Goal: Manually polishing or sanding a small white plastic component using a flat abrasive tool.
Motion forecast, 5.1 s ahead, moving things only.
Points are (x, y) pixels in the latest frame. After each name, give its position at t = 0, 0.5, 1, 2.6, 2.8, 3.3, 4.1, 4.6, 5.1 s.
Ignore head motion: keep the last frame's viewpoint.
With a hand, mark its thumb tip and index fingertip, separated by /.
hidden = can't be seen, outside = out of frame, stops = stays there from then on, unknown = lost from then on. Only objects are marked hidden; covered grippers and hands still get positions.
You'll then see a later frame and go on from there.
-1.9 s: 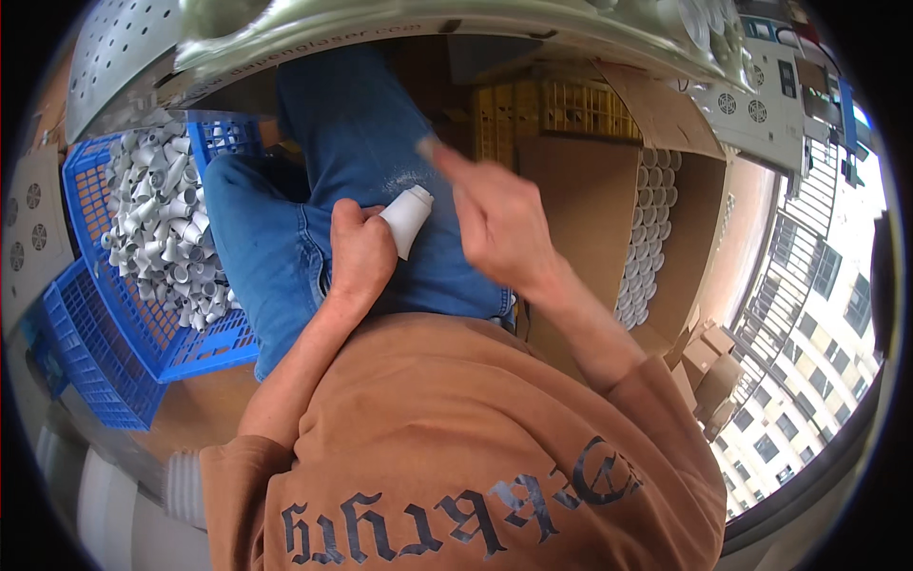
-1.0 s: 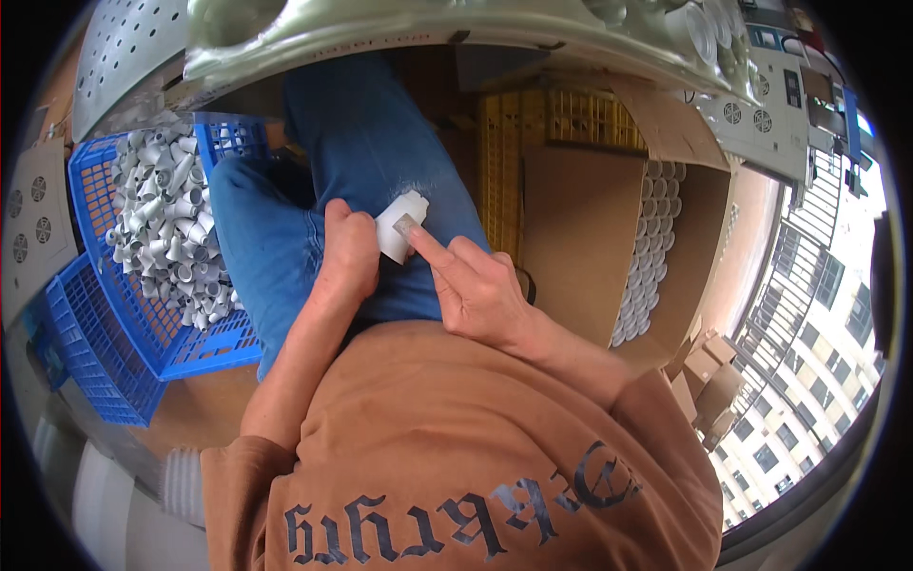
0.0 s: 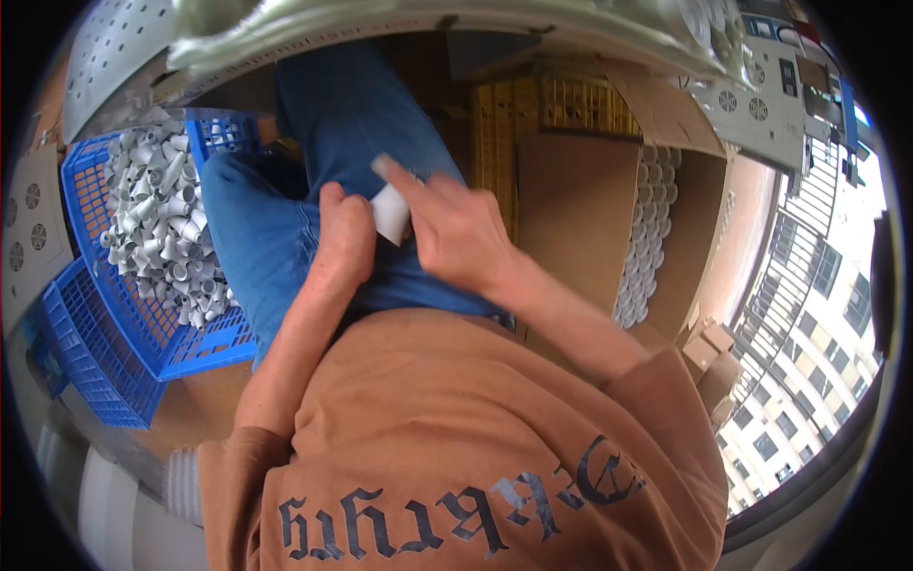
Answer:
flat metal file: (389, 171) (454, 172) (422, 208) (419, 200) (416, 203) (446, 188) (400, 215) (415, 210) (461, 141)
left hand: (364, 209)/(361, 191) (366, 213)/(375, 202) (360, 221)/(380, 208) (384, 216)/(394, 227) (378, 216)/(391, 210) (381, 217)/(389, 212) (365, 211)/(365, 209) (360, 211)/(359, 206) (362, 213)/(369, 203)
right hand: (432, 220)/(401, 182) (469, 183)/(457, 158) (451, 239)/(434, 212) (449, 238)/(429, 210) (445, 237)/(428, 203) (469, 220)/(449, 192) (439, 242)/(421, 217) (439, 236)/(421, 211) (485, 173)/(471, 139)

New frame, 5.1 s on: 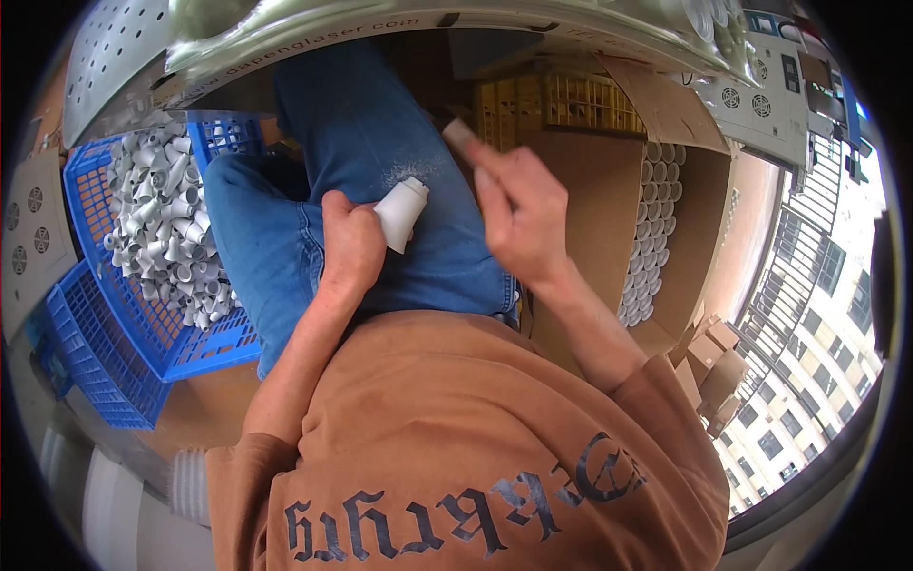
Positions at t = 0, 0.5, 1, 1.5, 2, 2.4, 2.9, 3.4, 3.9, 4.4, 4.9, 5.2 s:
white plastic cone: (401, 213) (391, 212) (387, 212) (394, 210) (367, 267) (345, 277) (330, 250) (316, 266) (292, 275) (302, 286) hidden hidden
flat metal file: (464, 140) (405, 174) (403, 174) (412, 156) (493, 171) (455, 142) (430, 144) (414, 118) (403, 101) (302, 249) hidden hidden
left hand: (365, 214)/(372, 203) (364, 210)/(364, 199) (365, 208)/(363, 192) (361, 209)/(376, 202) (326, 293)/(363, 259) (309, 301)/(340, 258) (307, 257)/(346, 254) (296, 279)/(333, 278) (255, 266)/(309, 263) (283, 261)/(326, 256) (116, 197)/(143, 156) unknown
right hand: (488, 172)/(474, 138) (435, 218)/(417, 189) (434, 225)/(416, 196) (437, 188)/(415, 161) (469, 189)/(475, 191) (394, 190)/(417, 176) (378, 194)/(414, 164) (381, 243)/(355, 243) (418, 116)/(413, 107) (303, 309)/(286, 261) unknown

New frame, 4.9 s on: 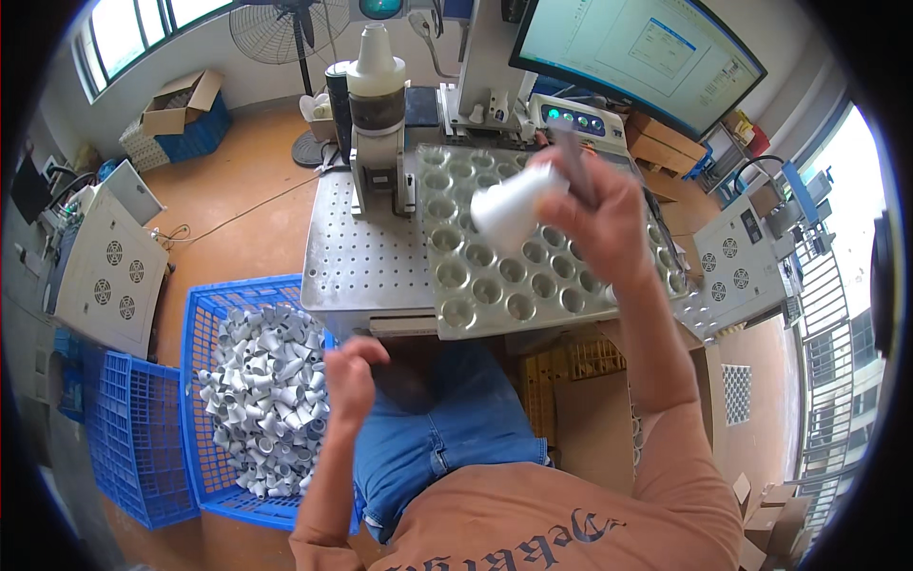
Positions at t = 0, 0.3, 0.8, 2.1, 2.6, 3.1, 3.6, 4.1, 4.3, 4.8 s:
white plastic cone: (516, 204) (488, 42) (375, 39) (374, 52) stops
flat metal file: (573, 163) (530, 8) (370, 17) (467, 128) (473, 127) (448, 116) (449, 120) hidden hidden hidden
white plastic cone: (375, 50) (375, 50) (236, 185) (325, 418) (338, 403) (337, 420) (337, 424) (296, 429) (295, 431) (286, 438)
white plastic cone: (495, 204) (495, 204) (495, 204) (495, 204) (495, 204) (495, 204) (495, 204) (495, 204) (489, 208) (486, 175)
left hand: (359, 361)/(384, 351) (334, 52)/(334, 56) (202, 187)/(232, 194) (311, 410)/(327, 414) (324, 394)/(338, 402) (325, 410)/(336, 422) (324, 411)/(340, 420) (280, 419)/(298, 422) (267, 420)/(290, 418) (253, 439)/(274, 417)
right hand: (540, 204)/(536, 172) (495, 26)/(503, 31) (351, 36)/(370, 35) (463, 134)/(469, 142) (483, 136)/(480, 137) (459, 122)/(463, 122) (455, 134)/(463, 129) (504, 176)/(476, 160) (501, 219)/(483, 195) (487, 168)/(492, 160)

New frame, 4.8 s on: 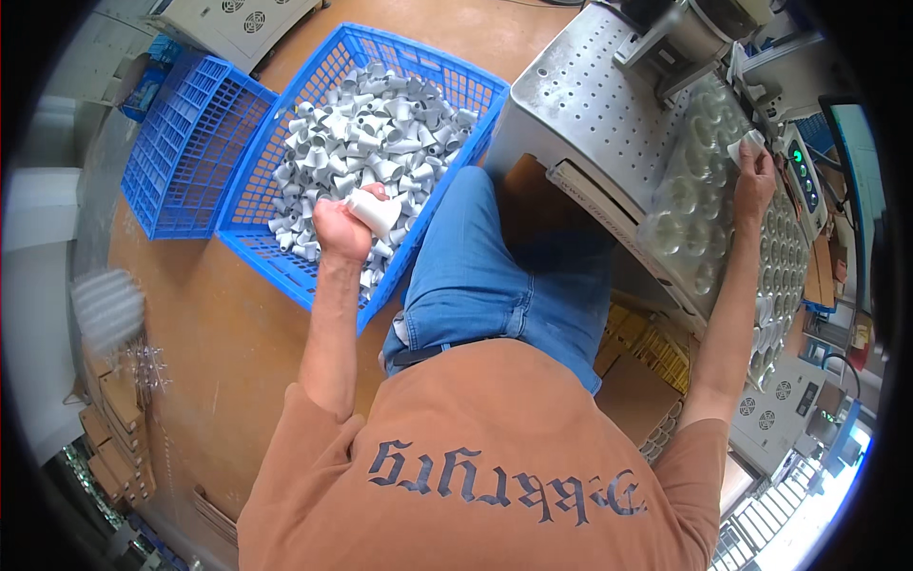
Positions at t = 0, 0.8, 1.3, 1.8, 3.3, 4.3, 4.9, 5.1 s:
white plastic cone: hidden hidden hidden hidden hidden hidden (551, 9) (506, 102)
left hand: (332, 193)/(374, 183) (374, 206)/(386, 202) (483, 223)/(480, 227) stops
right hand: (746, 142)/(749, 139) (738, 149)/(741, 149) (737, 150)/(740, 149) (735, 151)/(738, 148) (732, 151)/(737, 148) (733, 150)/(738, 149) outside unknown

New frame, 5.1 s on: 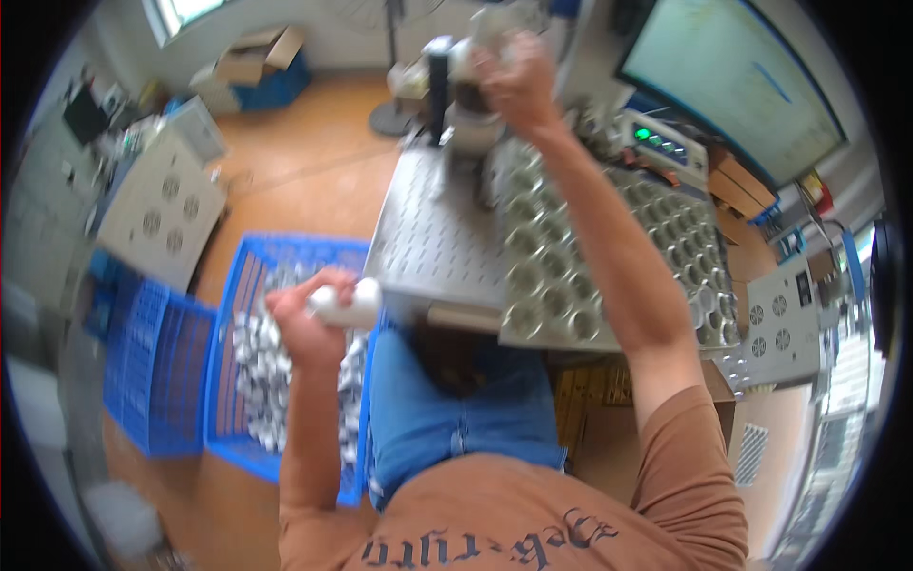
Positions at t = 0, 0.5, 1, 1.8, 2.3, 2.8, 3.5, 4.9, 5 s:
white plastic cone: (347, 303) (409, 406) (414, 423) (410, 424) (411, 424) (409, 413) (410, 421) stops
left hand: (296, 284)/(340, 286) (346, 380)/(389, 387) (351, 389)/(397, 404) (351, 398)/(383, 404) (360, 402)/(374, 407) (379, 419)/(370, 389) (372, 418)/(388, 412) (369, 388)/(383, 412) (374, 392)/(389, 414)
right hand: (469, 48)/(506, 39) (413, 415)/(405, 394) (426, 409)/(406, 428) (409, 452)/(408, 399) (416, 432)/(406, 415) (421, 409)/(404, 415) (425, 404)/(401, 425) (418, 410)/(401, 420) (414, 413)/(402, 416)

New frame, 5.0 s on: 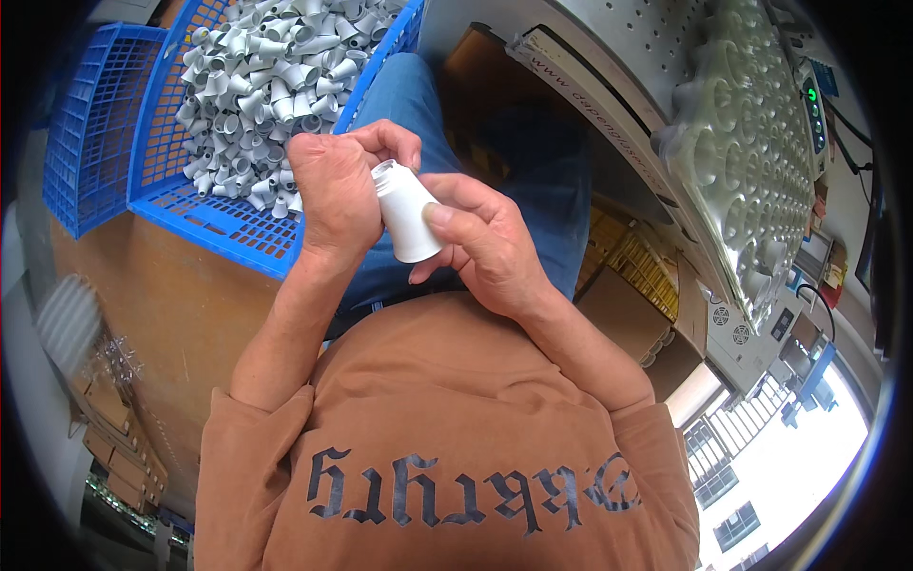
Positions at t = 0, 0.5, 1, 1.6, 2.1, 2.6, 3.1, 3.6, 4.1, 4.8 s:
white plastic cone: (408, 211) (415, 219) (414, 220) (414, 222) (410, 229) (417, 231) (422, 226) (421, 224) (424, 225) (428, 231)
left hand: (373, 134)/(388, 184) (377, 159)/(403, 174) (379, 163)/(402, 177) (370, 169)/(398, 182) (378, 167)/(398, 187) (377, 174)/(398, 191) (376, 172)/(402, 182) (373, 178)/(405, 177) (377, 176)/(407, 180) (377, 173)/(405, 189)
right hand: (441, 200)/(408, 194) (430, 205)/(413, 204) (429, 212)/(410, 206) (430, 219)/(413, 207) (435, 218)/(416, 211) (437, 216)/(420, 210) (431, 224)/(420, 208) (431, 224)/(417, 207) (431, 217)/(417, 206) (455, 195)/(436, 210)

